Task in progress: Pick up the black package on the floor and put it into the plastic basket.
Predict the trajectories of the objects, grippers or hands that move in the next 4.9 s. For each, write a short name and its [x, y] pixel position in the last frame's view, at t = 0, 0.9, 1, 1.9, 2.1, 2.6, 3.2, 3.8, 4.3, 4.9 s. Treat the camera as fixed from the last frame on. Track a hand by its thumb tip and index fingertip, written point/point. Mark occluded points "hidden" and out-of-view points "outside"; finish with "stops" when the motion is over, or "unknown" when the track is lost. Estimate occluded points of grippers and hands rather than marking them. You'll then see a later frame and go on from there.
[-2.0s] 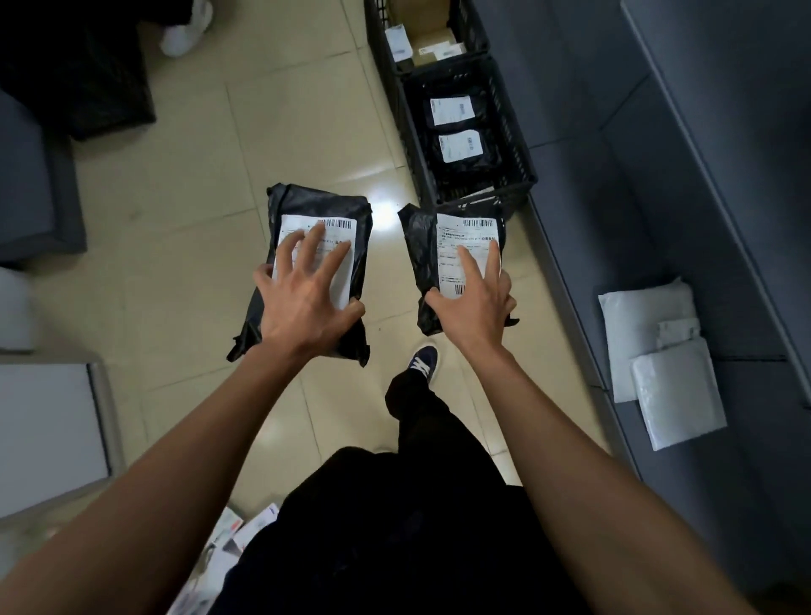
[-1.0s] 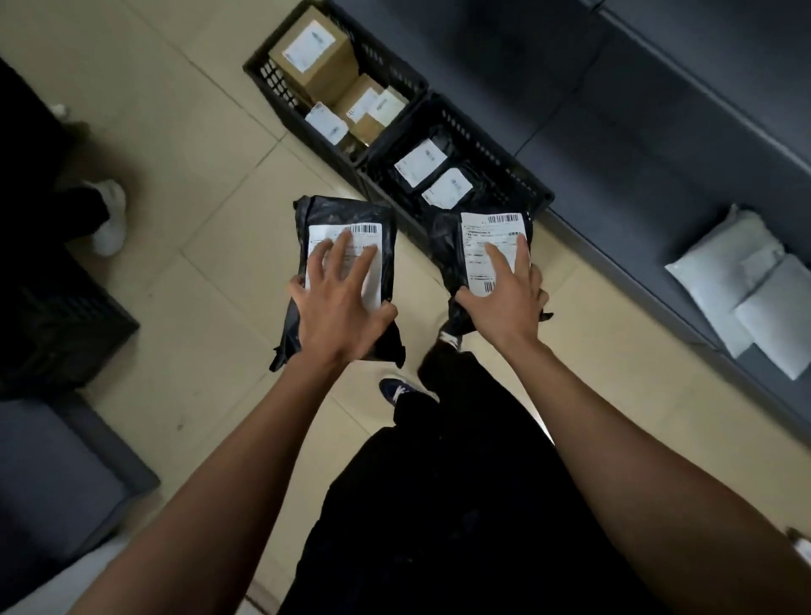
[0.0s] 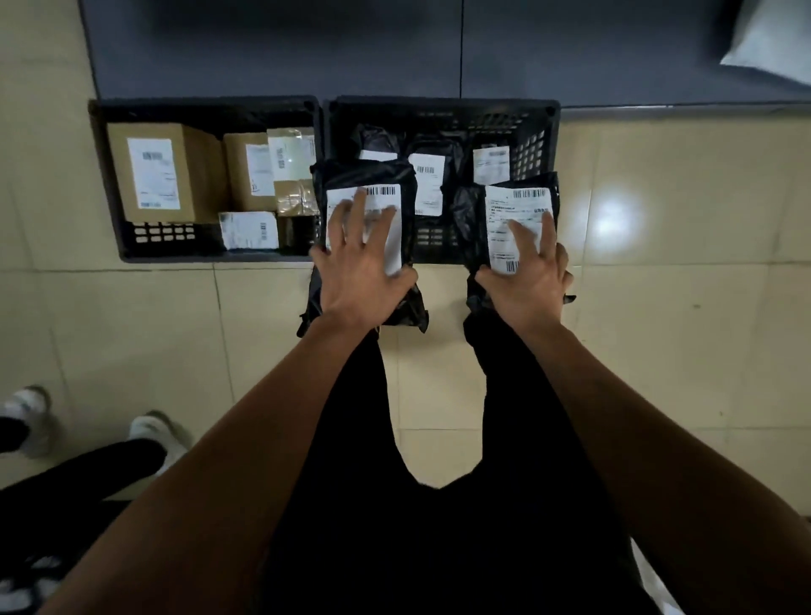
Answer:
large black package with white label: [364, 241] [372, 175] [374, 172] [376, 171] [378, 171] [372, 176] [372, 176] [372, 176] [372, 176] hidden
small black package with white label: [512, 241] [445, 176] [442, 173] [435, 172] [435, 171] [434, 179] stops
left hand: [406, 272]/[384, 213] [396, 197]/[387, 154] [398, 195]/[388, 154] [394, 206]/[388, 174] [396, 205]/[391, 171] [394, 206]/[390, 176] [449, 188]/[459, 154] outside outside outside
right hand: [481, 273]/[511, 225] [420, 195]/[445, 169] [417, 193]/[440, 166] [418, 208]/[418, 179] [417, 208]/[418, 179] [441, 212]/[445, 183] [503, 243]/[519, 209] outside outside outside

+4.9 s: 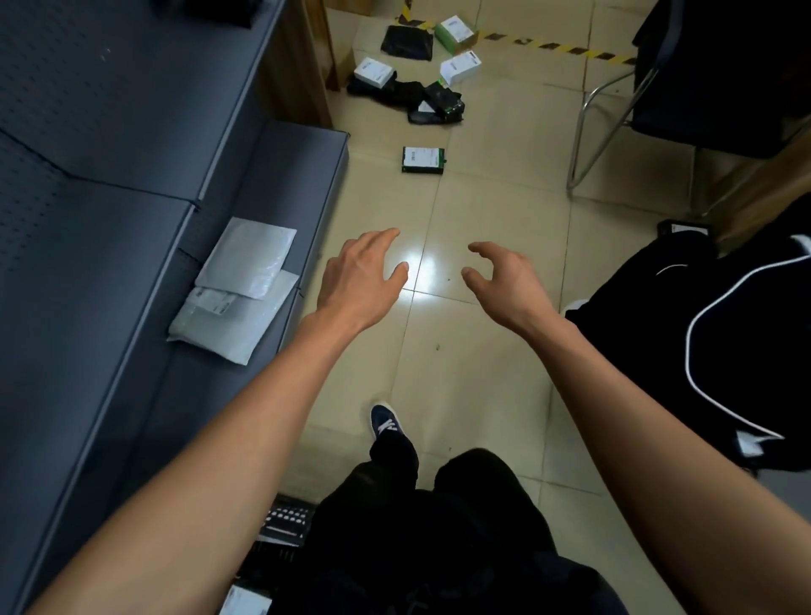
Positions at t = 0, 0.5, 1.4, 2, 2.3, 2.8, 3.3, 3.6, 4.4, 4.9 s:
left hand: [401, 261]/[392, 229] [457, 125]/[448, 101] outside outside outside outside outside outside outside/[433, 8] [423, 48]/[413, 58]
right hand: [470, 270]/[473, 248] [514, 139]/[516, 127] outside outside outside outside outside outside outside/[447, 1] [424, 31]/[417, 34]

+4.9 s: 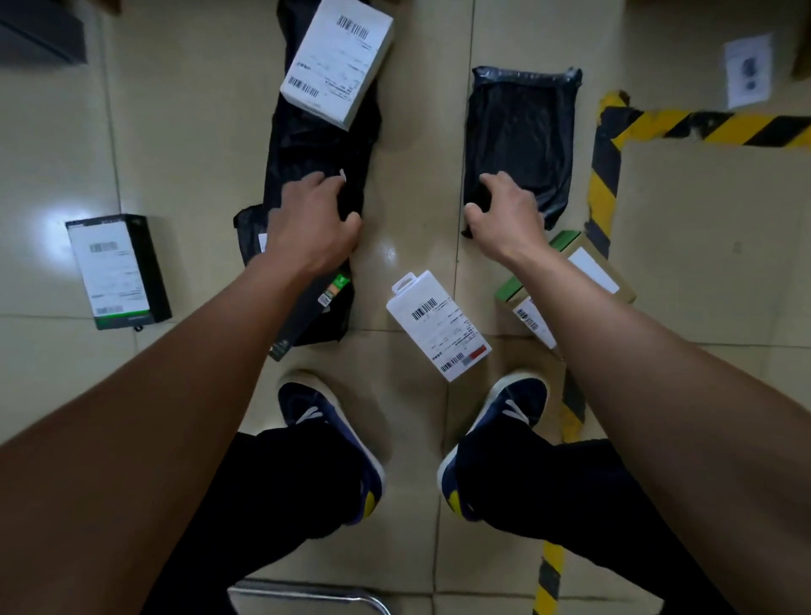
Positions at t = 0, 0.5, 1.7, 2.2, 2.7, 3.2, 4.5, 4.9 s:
crumpled black package with white label: [317, 162] [317, 165] [399, 191] [397, 191] [397, 189] [419, 183] [416, 181] [393, 172]
flat glossy black package with white label: [521, 146] [520, 150] [502, 192] [501, 194] [502, 194] [496, 170] [494, 187] [493, 194]
left hand: [354, 214]/[338, 183] [352, 232]/[333, 213] [399, 246]/[390, 208] [423, 241]/[396, 184] [419, 230]/[398, 179] [427, 214]/[399, 161] [415, 218]/[399, 169] [386, 202]/[360, 156]
right hand: [471, 203]/[485, 176] [469, 216]/[480, 192] [471, 245]/[477, 208] [455, 222]/[495, 197] [459, 220]/[493, 197] [489, 194]/[514, 161] [448, 216]/[444, 202] [416, 213]/[403, 190]

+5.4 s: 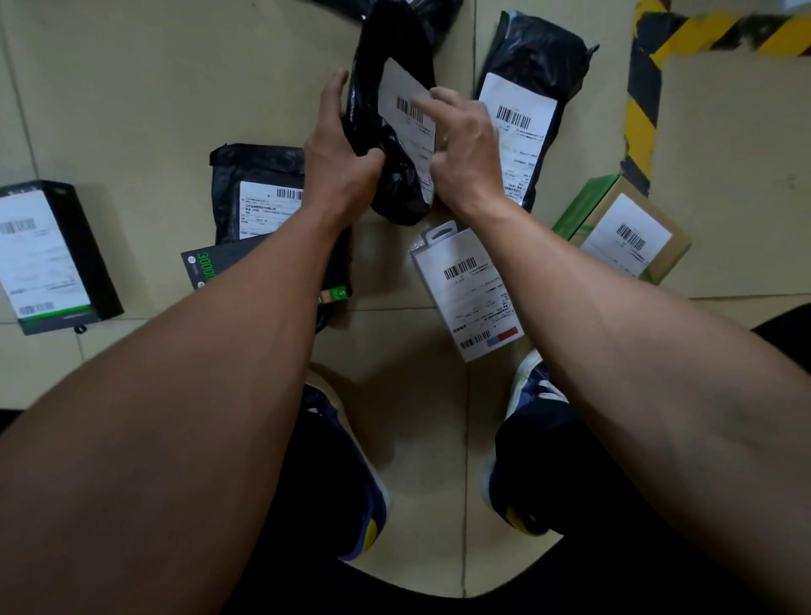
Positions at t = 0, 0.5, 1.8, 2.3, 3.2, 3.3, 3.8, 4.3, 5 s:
crumpled black package with white label: [393, 112] [385, 131] [386, 123] outside hidden hidden hidden hidden hidden
flat glossy black package with white label: [523, 117] [513, 123] [518, 114] outside hidden hidden hidden hidden hidden
left hand: [379, 148]/[347, 79] [376, 109]/[356, 68] [440, 176]/[399, 98] [462, 140]/outside unknown
right hand: [449, 151]/[419, 97] [466, 165]/[483, 119] [472, 167]/[512, 113] [663, 155]/outside unknown

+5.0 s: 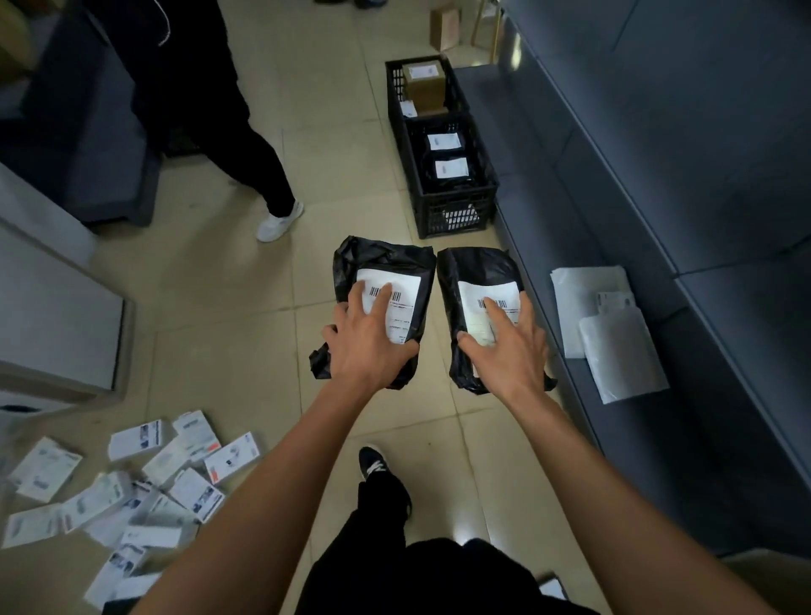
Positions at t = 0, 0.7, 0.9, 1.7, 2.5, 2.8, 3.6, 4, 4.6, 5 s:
crumpled black package with white label: [380, 311] [369, 159] [365, 117] [361, 37] [431, 31] [432, 51] [448, 124] stops
flat glossy black package with white label: [488, 317] [452, 171] [446, 137] [428, 72] [464, 91] [462, 113] [456, 161] stops
left hand: [415, 340]/[385, 285] [391, 189]/[376, 152] [390, 142]/[372, 111] [376, 58]/[367, 38] [431, 54]/[438, 42] [428, 71]/[438, 64] [441, 138]/[454, 131] [441, 145]/[455, 136] [437, 145]/[449, 143] [439, 143]/[449, 143]
right hand: [461, 332]/[487, 300] [427, 181]/[452, 162] [422, 145]/[445, 129] [407, 68]/[436, 63] [449, 80]/[477, 87] [450, 102]/[474, 110] [445, 150]/[456, 159] [446, 152]/[457, 162] [441, 157]/[452, 159] [443, 157]/[452, 158]

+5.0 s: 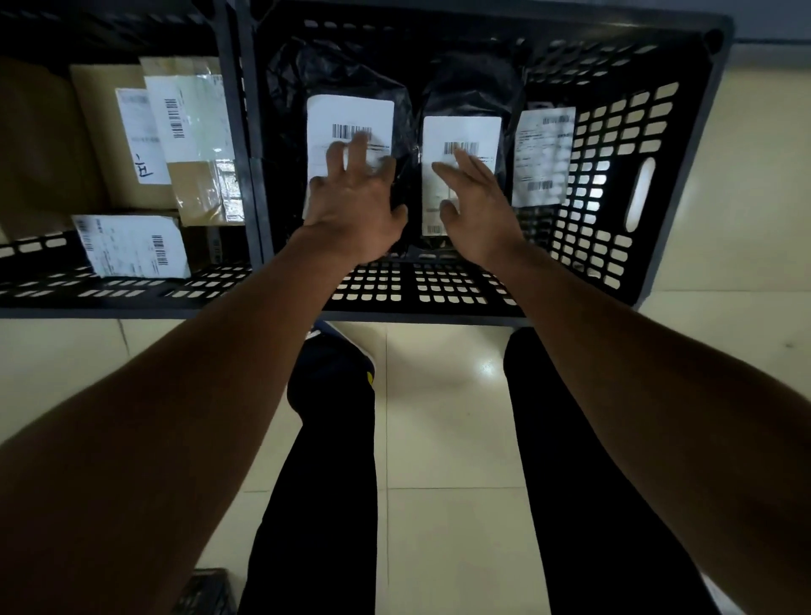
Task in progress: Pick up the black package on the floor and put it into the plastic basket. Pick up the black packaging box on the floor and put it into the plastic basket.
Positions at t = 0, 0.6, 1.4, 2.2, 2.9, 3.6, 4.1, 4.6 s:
left hand: [402, 208]/[384, 157] [559, 198]/[559, 152] unknown
right hand: [448, 204]/[440, 164] [695, 240]/[680, 193] unknown

